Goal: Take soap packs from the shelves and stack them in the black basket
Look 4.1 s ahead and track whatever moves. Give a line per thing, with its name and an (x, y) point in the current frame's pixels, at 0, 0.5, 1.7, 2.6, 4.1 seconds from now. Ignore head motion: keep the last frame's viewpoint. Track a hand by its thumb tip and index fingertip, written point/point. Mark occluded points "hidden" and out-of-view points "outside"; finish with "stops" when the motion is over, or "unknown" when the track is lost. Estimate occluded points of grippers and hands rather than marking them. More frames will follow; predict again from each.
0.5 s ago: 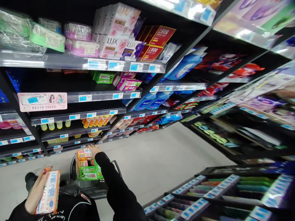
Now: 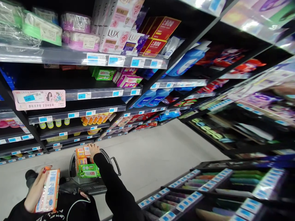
orange soap pack: (48, 190) (48, 190) (89, 159) (93, 147) (81, 152)
left hand: (49, 168)/(50, 166) (49, 168)/(50, 165) (54, 166)/(59, 164) (50, 168)/(56, 167) (51, 169)/(56, 168)
right hand: (88, 151)/(91, 146) (88, 145)/(91, 142) (93, 160)/(81, 155) (93, 151)/(93, 146) (79, 156)/(85, 147)

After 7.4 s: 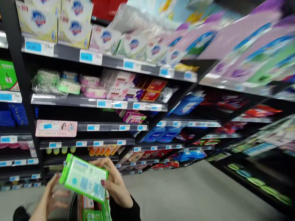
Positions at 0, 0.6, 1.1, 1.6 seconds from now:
green soap pack: (85, 178) (69, 201) (65, 216) outside
right hand: (102, 180)/(102, 168) outside/(79, 184) outside/(80, 184) outside/(74, 178)

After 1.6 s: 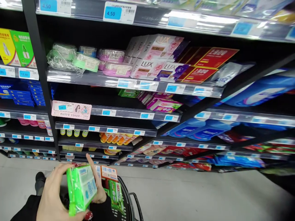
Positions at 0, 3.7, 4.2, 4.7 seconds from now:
green soap pack: hidden (130, 207) (105, 189) (104, 173)
right hand: (92, 203)/(86, 154) (116, 182)/(102, 188) (115, 176)/(110, 170) (112, 163)/(108, 159)

